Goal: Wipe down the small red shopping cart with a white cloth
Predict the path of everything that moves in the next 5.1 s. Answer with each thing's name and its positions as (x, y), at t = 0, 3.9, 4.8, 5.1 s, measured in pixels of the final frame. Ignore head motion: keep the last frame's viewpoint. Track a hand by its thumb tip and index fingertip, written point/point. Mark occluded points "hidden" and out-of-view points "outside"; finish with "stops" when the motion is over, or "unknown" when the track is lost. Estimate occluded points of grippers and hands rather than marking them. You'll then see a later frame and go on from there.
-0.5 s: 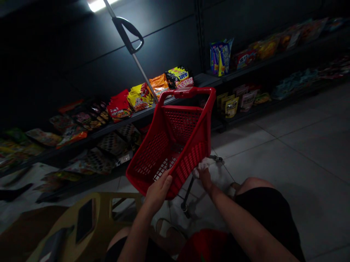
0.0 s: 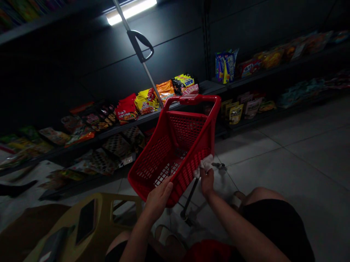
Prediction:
small red shopping cart: (177, 150) (166, 152) (160, 161) (160, 160)
white cloth: (205, 164) (167, 181) (198, 138) (179, 166)
left hand: (170, 183)/(173, 176) (139, 182)/(160, 177) (153, 191)/(161, 182) (153, 189)/(162, 180)
right hand: (200, 167)/(202, 163) (170, 188)/(163, 182) (200, 144)/(193, 140) (182, 171)/(176, 165)

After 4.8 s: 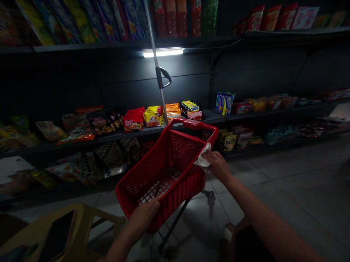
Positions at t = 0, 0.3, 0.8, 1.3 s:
white cloth: (203, 157) (184, 181) (207, 157) (198, 165)
right hand: (205, 163)/(199, 158) (187, 186)/(182, 179) (211, 162)/(205, 157) (197, 173)/(190, 168)

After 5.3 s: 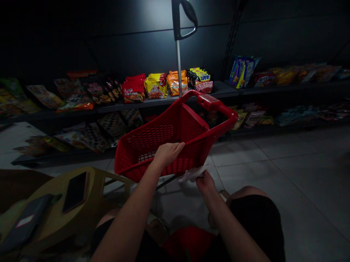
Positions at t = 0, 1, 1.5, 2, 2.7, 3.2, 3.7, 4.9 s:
small red shopping cart: (172, 138) (168, 146) (166, 153) (167, 153) (175, 154) (182, 148) (185, 144) (171, 149)
white cloth: (192, 175) (232, 128) (238, 147) (224, 138) (203, 124) (196, 130) (202, 145) (193, 161)
left hand: (184, 144)/(182, 148) (181, 152)/(179, 160) (174, 164)/(166, 171) (169, 168)/(161, 177) (190, 132)/(200, 112) (205, 127)/(208, 127) (208, 156)/(213, 163) (185, 181)/(196, 175)
right hand: (197, 162)/(193, 161) (224, 133)/(223, 126) (231, 146)/(226, 139) unknown

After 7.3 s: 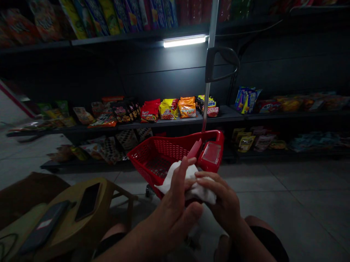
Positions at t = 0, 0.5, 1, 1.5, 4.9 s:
small red shopping cart: (178, 162) (178, 162) (176, 163) (177, 166) (187, 163)
white cloth: (187, 182) (197, 187) (189, 180) (204, 149) (180, 177)
left hand: (197, 207)/(184, 161) (179, 180)/(175, 160) (168, 176)/(168, 158) (155, 174)/(161, 163) (158, 163)/(159, 146)
right hand: (204, 192)/(202, 180) (185, 213)/(190, 189) (174, 194)/(180, 193) (210, 156)/(206, 152) (167, 200)/(160, 192)

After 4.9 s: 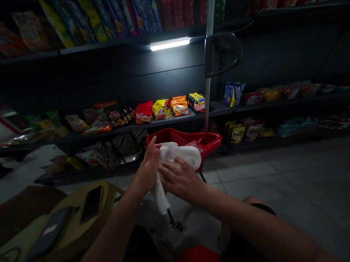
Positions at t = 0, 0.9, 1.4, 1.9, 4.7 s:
small red shopping cart: (180, 149) (178, 156) (176, 157) (171, 158) (170, 156)
white cloth: (176, 162) (186, 161) (205, 149) (195, 159) (223, 166)
left hand: (155, 150)/(155, 138) (161, 154)/(160, 144) (158, 155)/(156, 144) (148, 162)/(149, 150) (156, 157)/(159, 159)
right hand: (167, 182)/(159, 176) (182, 193)/(175, 172) (205, 152)/(195, 146) (196, 158)/(193, 152) (219, 157)/(219, 149)

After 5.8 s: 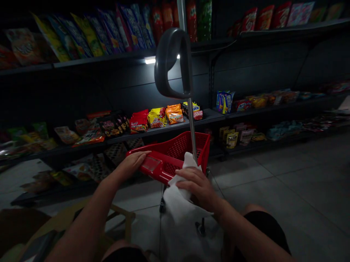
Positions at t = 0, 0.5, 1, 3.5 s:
small red shopping cart: (172, 158) (183, 153) (184, 150) (168, 165)
white cloth: (182, 195) hidden hidden (186, 168)
left hand: (145, 155)/(151, 152) (179, 155)/(182, 154) (173, 156)/(170, 169) (134, 166)/(128, 174)

